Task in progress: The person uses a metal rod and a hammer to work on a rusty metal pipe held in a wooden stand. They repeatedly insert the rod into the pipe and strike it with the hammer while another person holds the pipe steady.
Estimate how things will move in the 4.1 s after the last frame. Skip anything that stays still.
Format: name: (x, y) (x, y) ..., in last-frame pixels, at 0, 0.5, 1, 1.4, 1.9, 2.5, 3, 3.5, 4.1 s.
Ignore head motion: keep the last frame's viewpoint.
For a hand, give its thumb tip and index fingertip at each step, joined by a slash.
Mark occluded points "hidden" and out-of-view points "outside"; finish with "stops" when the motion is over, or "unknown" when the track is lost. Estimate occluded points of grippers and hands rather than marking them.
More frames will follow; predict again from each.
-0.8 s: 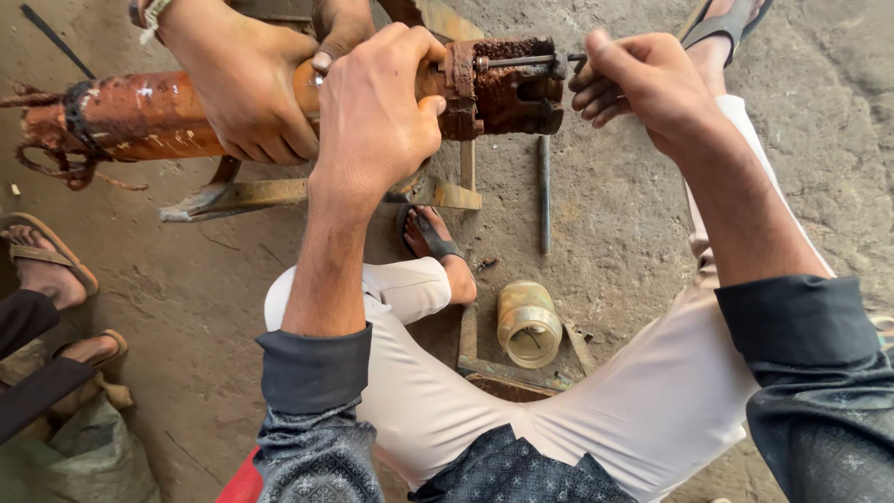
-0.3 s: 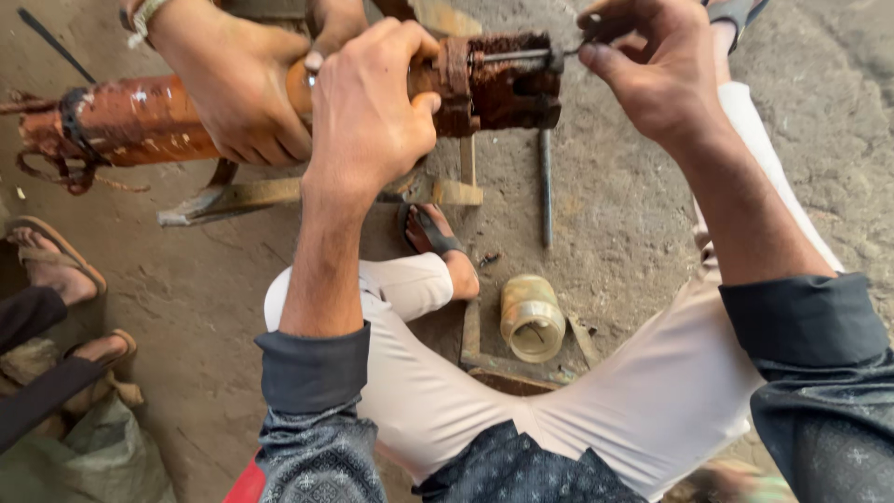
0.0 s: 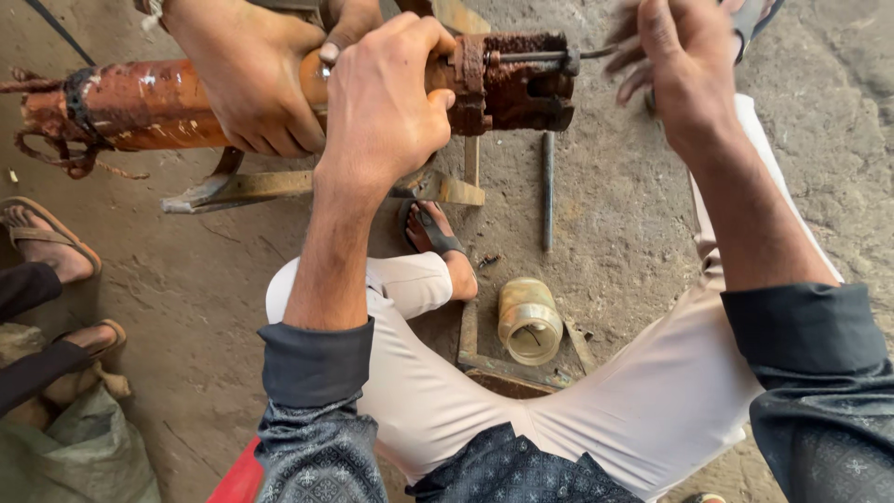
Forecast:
right hand: (647, 16)/(625, 25) (601, 35)/(598, 35) (597, 49)/(602, 51) (603, 64)/(596, 69) (617, 26)/(606, 46) (615, 32)/(598, 45) (603, 14)/(599, 39) (581, 87)/(592, 77) (632, 40)/(610, 29)

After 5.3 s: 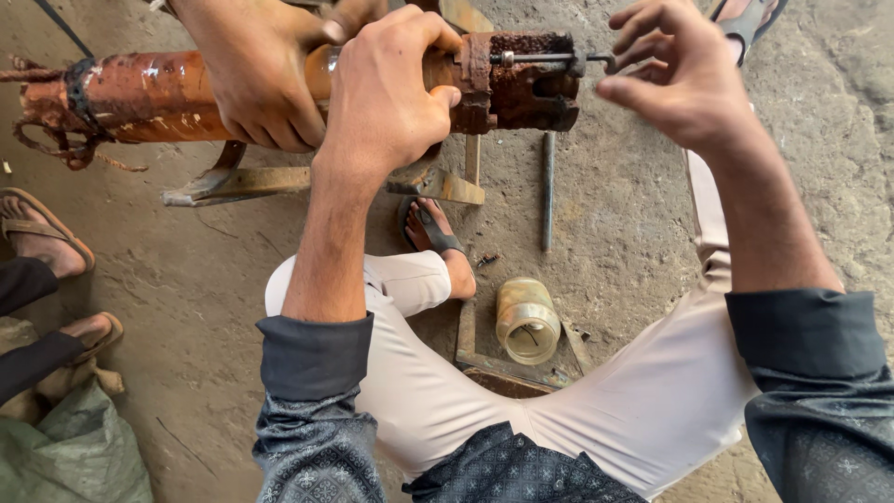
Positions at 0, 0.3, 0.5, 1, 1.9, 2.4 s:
left hand: (456, 92)/(450, 45) (454, 95)/(449, 47) (454, 95)/(449, 48) (454, 94)/(449, 46) (454, 96)/(449, 49) (504, 83)/(502, 34)
right hand: (611, 80)/(624, 44) (616, 23)/(622, 38) (609, 52)/(605, 64) (614, 55)/(610, 52) (620, 49)/(612, 50) (621, 33)/(607, 35)

